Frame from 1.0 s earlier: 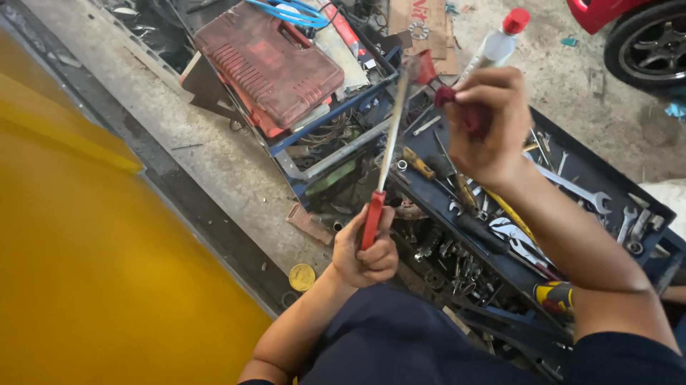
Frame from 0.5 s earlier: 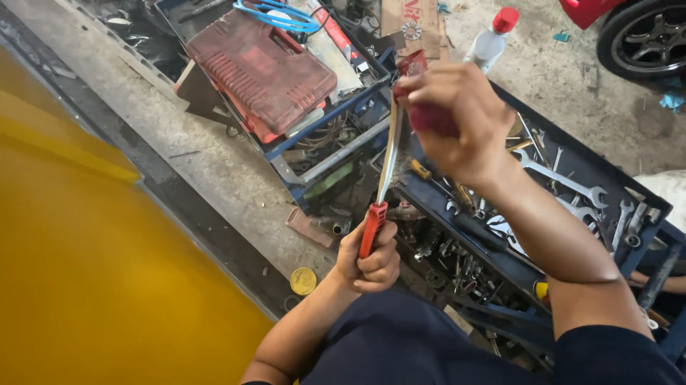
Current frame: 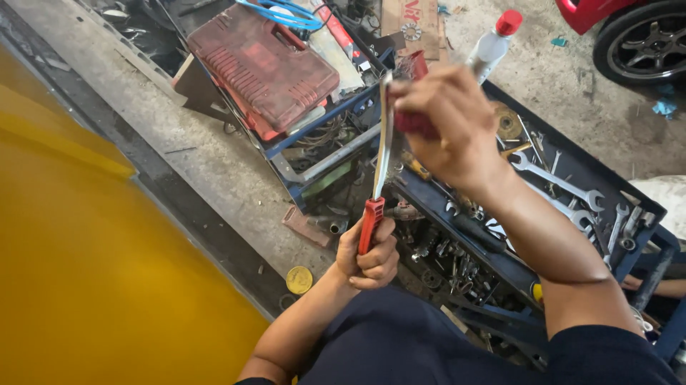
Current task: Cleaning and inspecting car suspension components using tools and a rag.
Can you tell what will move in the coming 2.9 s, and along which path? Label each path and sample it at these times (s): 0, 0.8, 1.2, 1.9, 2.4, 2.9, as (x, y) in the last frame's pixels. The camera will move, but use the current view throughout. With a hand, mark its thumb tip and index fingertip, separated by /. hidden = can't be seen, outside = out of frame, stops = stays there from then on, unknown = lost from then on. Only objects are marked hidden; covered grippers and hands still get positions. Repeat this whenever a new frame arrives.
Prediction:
red-handled wire brush: (382, 168) (380, 159) (372, 144) (376, 139) (382, 148) (362, 170)
maroon rag: (414, 121) (403, 138) (392, 178) (402, 201) (379, 211) (382, 247)
left hand: (367, 210)/(369, 241) (368, 203)/(372, 234) (364, 191)/(368, 218) (361, 184)/(376, 209) (363, 199)/(384, 203) (350, 209)/(377, 198)
right hand: (408, 109)/(405, 102) (400, 128)/(398, 115) (390, 173)/(388, 152) (397, 211)/(387, 178) (394, 225)/(379, 199) (389, 249)/(372, 234)

